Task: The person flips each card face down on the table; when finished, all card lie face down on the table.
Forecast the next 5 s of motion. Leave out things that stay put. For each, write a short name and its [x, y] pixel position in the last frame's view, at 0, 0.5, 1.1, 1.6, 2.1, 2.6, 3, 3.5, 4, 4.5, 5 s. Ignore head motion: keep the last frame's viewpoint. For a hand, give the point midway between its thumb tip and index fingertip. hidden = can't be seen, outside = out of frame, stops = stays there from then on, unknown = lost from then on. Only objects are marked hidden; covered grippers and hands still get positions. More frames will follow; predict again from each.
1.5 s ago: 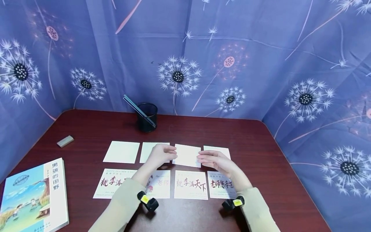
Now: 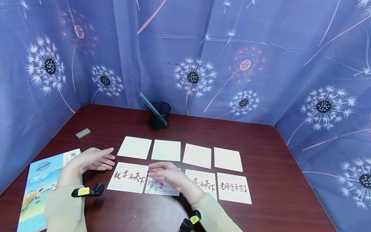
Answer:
right hand: [151, 171] [150, 173] [150, 174] [149, 175] [149, 176] [149, 180] [148, 176] [148, 176] [149, 176] [146, 172] [144, 169]

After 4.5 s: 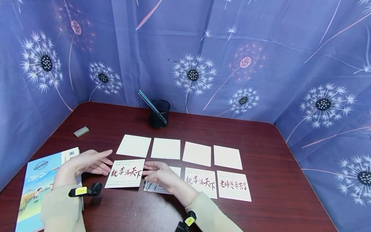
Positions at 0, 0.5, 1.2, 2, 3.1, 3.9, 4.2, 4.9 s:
white card with red calligraphy 桃李满天下: [125, 173] [126, 171] [132, 167] [128, 167] [122, 172] [125, 172] stops
left hand: [114, 159] [115, 157] [140, 156] [135, 154] [112, 165] [112, 168] [113, 166] [150, 161]
right hand: [146, 171] [144, 167] [147, 161] [138, 160] [167, 157] [172, 158] [175, 157] [188, 171]

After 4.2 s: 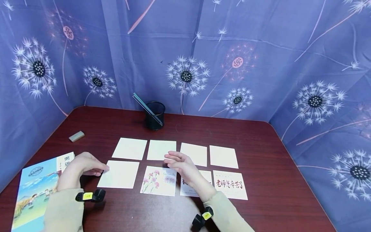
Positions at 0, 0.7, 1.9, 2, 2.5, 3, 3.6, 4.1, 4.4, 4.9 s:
white card with pink carnations: [159, 180] [159, 180] [160, 178] [160, 177] [160, 175] [160, 171] [156, 170] [155, 171] [158, 171] [158, 175]
left hand: [108, 169] [146, 163] [150, 163] [150, 161] [169, 164] [171, 160] [165, 158] [151, 156] [148, 163] [148, 170]
right hand: [170, 158] [184, 172] [178, 170] [178, 170] [179, 164] [175, 161] [172, 162] [182, 160] [189, 160] [194, 160]

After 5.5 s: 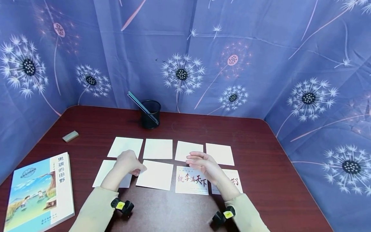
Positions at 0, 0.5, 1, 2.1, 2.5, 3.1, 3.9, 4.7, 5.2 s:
white card with red calligraphy 桃李满天下: [192, 180] [192, 180] [191, 180] [193, 178] [193, 178] [194, 176] [193, 173] [190, 177] [190, 175]
left hand: [144, 171] [167, 159] [181, 170] [182, 172] [188, 169] [206, 171] [203, 160] [183, 163] [179, 165]
right hand: [193, 157] [212, 162] [214, 170] [212, 168] [209, 167] [210, 165] [204, 157] [213, 159] [216, 159]

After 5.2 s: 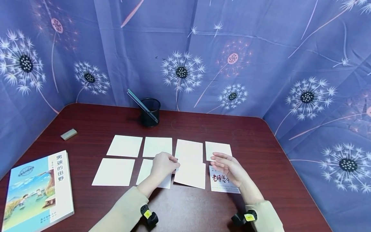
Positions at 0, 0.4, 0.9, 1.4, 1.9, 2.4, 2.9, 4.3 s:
left hand: [179, 164] [179, 167] [179, 169] [193, 163] [213, 167] [216, 170] [215, 170] [232, 163]
right hand: [216, 157] [217, 157] [221, 158] [233, 161] [249, 168] [247, 171] [245, 170] [233, 160]

